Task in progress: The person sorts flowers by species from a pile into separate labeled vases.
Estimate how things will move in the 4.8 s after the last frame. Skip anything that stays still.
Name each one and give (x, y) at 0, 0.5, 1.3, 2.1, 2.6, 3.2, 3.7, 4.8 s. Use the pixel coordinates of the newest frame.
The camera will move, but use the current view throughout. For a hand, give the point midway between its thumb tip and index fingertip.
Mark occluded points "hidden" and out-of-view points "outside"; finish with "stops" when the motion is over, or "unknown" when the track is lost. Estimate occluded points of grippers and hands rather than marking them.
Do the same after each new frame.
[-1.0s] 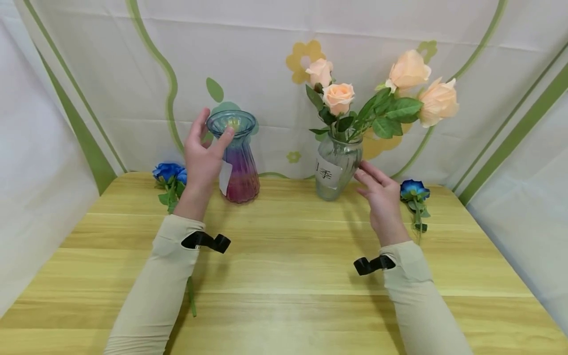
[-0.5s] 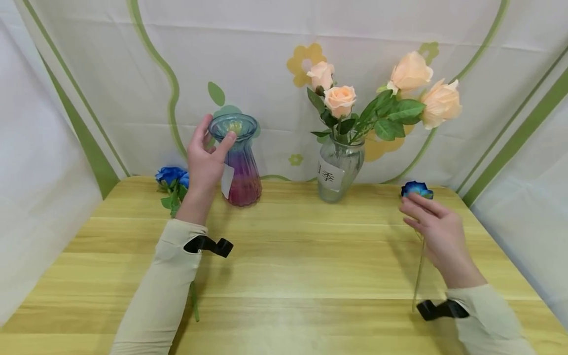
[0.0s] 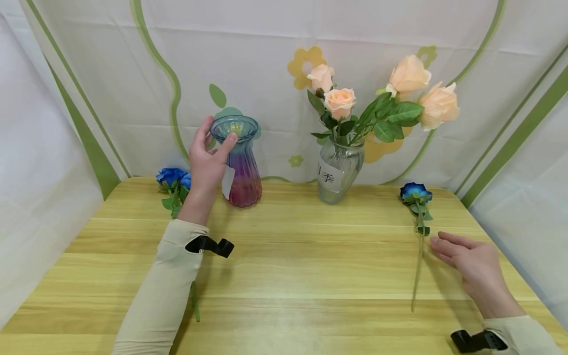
blue rose with dark leaves: (421, 216) (421, 216) (420, 216) (429, 199) (439, 186) (432, 180) (410, 167) (379, 150)
right hand: (434, 238) (427, 242) (418, 237) (417, 214) (412, 196) (395, 182) (374, 165) (340, 146)

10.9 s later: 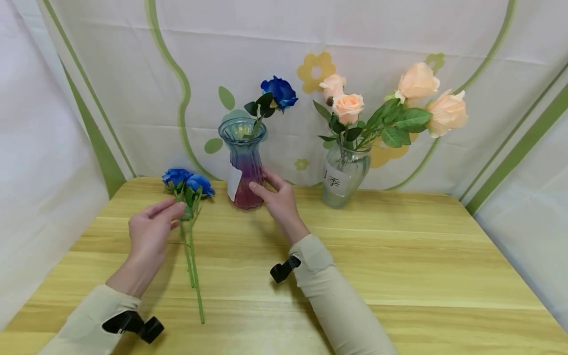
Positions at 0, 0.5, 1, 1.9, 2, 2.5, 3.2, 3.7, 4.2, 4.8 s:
blue rose with shorter stem: (181, 212) (181, 212) (181, 212) (181, 215) (181, 215) (179, 214) (168, 184) (166, 164) (147, 134) (136, 118)
left hand: (177, 201) (181, 226) (181, 233) (180, 233) (179, 232) (174, 230) (176, 202) (181, 180) (179, 149) (177, 121)

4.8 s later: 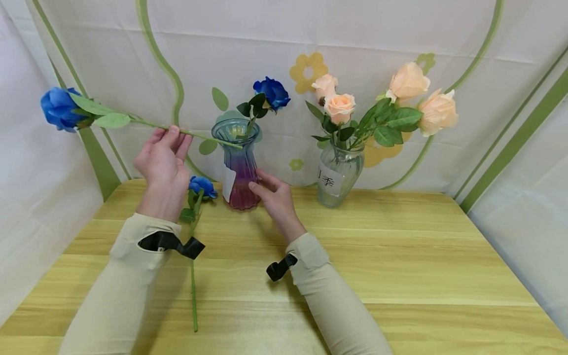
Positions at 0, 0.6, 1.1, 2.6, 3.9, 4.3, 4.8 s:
blue rose with shorter stem: (127, 119) (123, 101) (146, 86) (216, 107) stops
left hand: (169, 122) (169, 110) (191, 108) (186, 153) (188, 227) (191, 232) (192, 233)

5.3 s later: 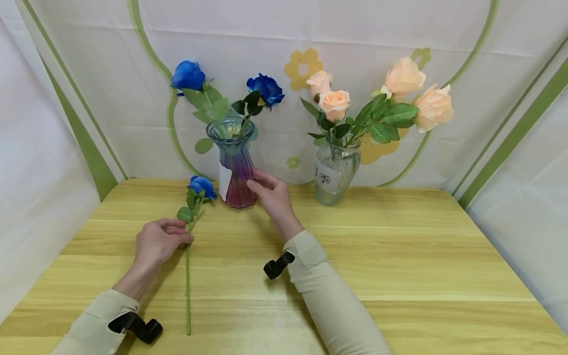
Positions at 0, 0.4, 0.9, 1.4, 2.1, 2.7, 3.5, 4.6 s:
blue rose with longer stem: (188, 236) (187, 232) (182, 203) (173, 172) (145, 139) (126, 118) (127, 98) (132, 98)
left hand: (187, 233) (185, 226) (180, 199) (171, 165) (145, 134) (133, 116) (139, 100) (142, 96)

